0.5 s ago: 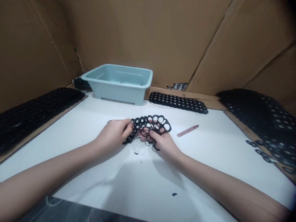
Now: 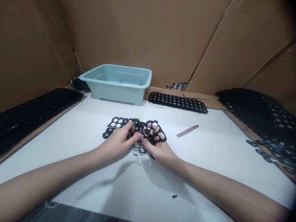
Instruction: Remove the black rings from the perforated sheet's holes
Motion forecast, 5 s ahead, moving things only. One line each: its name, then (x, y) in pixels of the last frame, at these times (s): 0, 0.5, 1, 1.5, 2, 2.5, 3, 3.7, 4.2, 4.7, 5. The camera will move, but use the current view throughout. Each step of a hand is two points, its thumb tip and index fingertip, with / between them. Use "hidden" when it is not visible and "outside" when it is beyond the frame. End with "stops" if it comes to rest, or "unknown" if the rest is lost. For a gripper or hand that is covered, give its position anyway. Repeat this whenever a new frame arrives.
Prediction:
black perforated rubber sheet: (139, 131) (141, 132) (137, 135) (142, 135) (144, 136) (144, 144) (144, 140) (143, 143) (145, 143) (144, 144) (142, 143)
left hand: (140, 133)/(135, 137) (133, 121)/(128, 130) unknown
right hand: (142, 138)/(143, 124) (139, 141)/(140, 139) (142, 147)/(142, 144) (141, 135)/(141, 135) (142, 140)/(141, 136) (140, 132)/(143, 141) (144, 125)/(147, 138) (143, 128)/(139, 134) (142, 132)/(138, 134) (142, 131)/(138, 136) (140, 134)/(135, 140)

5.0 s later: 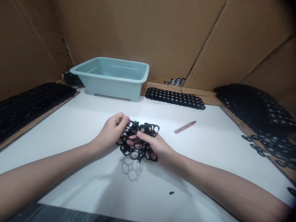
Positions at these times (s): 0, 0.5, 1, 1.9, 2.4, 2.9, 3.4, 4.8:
right hand: (136, 131)/(131, 137) (135, 133)/(135, 139) (138, 135)/(138, 139) (136, 141)/(135, 146) (144, 123)/(145, 134) (138, 132)/(138, 133) (140, 135)/(137, 132) (136, 133)/(137, 130)

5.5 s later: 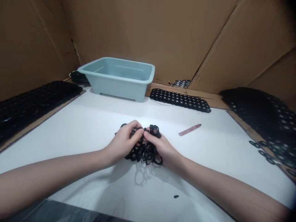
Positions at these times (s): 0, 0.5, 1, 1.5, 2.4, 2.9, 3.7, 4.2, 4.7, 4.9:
black perforated rubber sheet: (143, 146) (140, 142) (138, 143) (142, 143) (142, 143) (142, 143) (138, 147) (139, 146) (139, 145) (141, 140)
first handful of black rings: hidden hidden hidden hidden hidden hidden (126, 96) (122, 66) hidden hidden
left hand: (143, 130)/(142, 134) (140, 126)/(138, 128) (132, 131)/(129, 132) (133, 150)/(133, 148) (130, 147)/(135, 144) (128, 148)/(135, 143) (129, 92)/(131, 99) (126, 54)/(128, 64) (127, 55)/(125, 58) (135, 54)/(134, 59)
right hand: (143, 131)/(142, 135) (143, 128)/(145, 137) (142, 133)/(147, 135) (145, 132)/(148, 135) (144, 132)/(148, 135) (144, 132)/(147, 135) (145, 133)/(148, 136) (146, 133)/(148, 136) (147, 130)/(149, 135) (153, 124)/(153, 129)

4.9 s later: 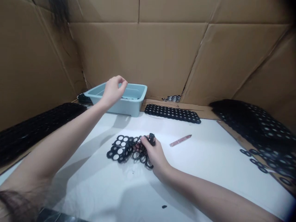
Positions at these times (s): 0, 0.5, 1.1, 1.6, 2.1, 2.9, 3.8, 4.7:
black perforated rubber sheet: (132, 150) (142, 143) (141, 144) (139, 144) (140, 146) (136, 151) (137, 156) (133, 151)
left hand: (127, 83)/(127, 86) (141, 148)/(136, 142) (138, 146)/(135, 145) (127, 126)/(125, 128) (133, 135)/(131, 142) (131, 129)/(131, 133) (140, 145)/(135, 143) (127, 124)/(127, 133)
right hand: (142, 136)/(143, 140) (146, 135)/(147, 136) (136, 143)/(136, 143) (138, 146)/(139, 145) (136, 141)/(135, 142) (126, 156)/(128, 143) (133, 147)/(132, 147) (136, 140)/(138, 149)

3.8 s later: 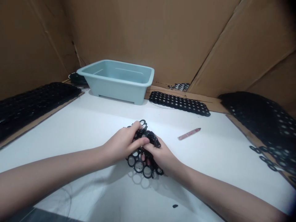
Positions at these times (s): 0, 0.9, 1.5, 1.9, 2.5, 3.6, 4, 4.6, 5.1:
black perforated rubber sheet: (145, 151) (141, 146) (145, 153) (146, 154) (147, 143) (149, 143) (149, 144) (152, 145) (149, 144)
second handful of black rings: hidden (134, 120) (140, 130) (140, 130) (135, 124) hidden hidden (139, 134) (136, 129)
left hand: (149, 139)/(142, 136) (133, 113)/(131, 123) (141, 129)/(141, 136) (143, 131)/(144, 135) (135, 121)/(134, 130) (138, 129)/(138, 134) (142, 132)/(141, 135) (146, 135)/(144, 140) (140, 123)/(138, 132)
right hand: (140, 141)/(138, 140) (144, 133)/(146, 143) (141, 139)/(145, 145) (141, 140)/(139, 140) (148, 129)/(142, 131) (149, 131)/(145, 134) (148, 134)/(144, 131) (149, 131)/(149, 141) (141, 139)/(141, 138)

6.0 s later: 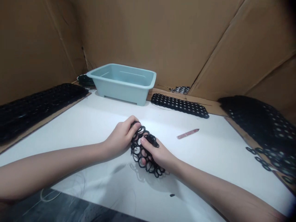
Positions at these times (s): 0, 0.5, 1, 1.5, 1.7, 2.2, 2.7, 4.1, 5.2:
black perforated rubber sheet: (146, 151) (144, 156) (140, 149) (152, 137) (151, 140) (147, 140) (148, 142) (146, 136) (149, 133)
second handful of black rings: (139, 128) (140, 132) (138, 121) (115, 102) (129, 115) (133, 124) (136, 133) (115, 104) (128, 119)
left hand: (139, 124)/(140, 128) (144, 134)/(144, 135) (138, 115)/(138, 126) (115, 94)/(119, 103) (130, 111)/(131, 118) (141, 128)/(141, 134) (144, 135)/(141, 136) (121, 99)/(122, 108) (134, 118)/(132, 123)
right hand: (140, 136)/(139, 144) (140, 138)/(142, 149) (145, 132)/(143, 141) (156, 123)/(154, 132) (148, 127)/(153, 131) (143, 134)/(148, 134) (142, 137)/(147, 137) (144, 140)/(138, 130) (144, 132)/(147, 133)

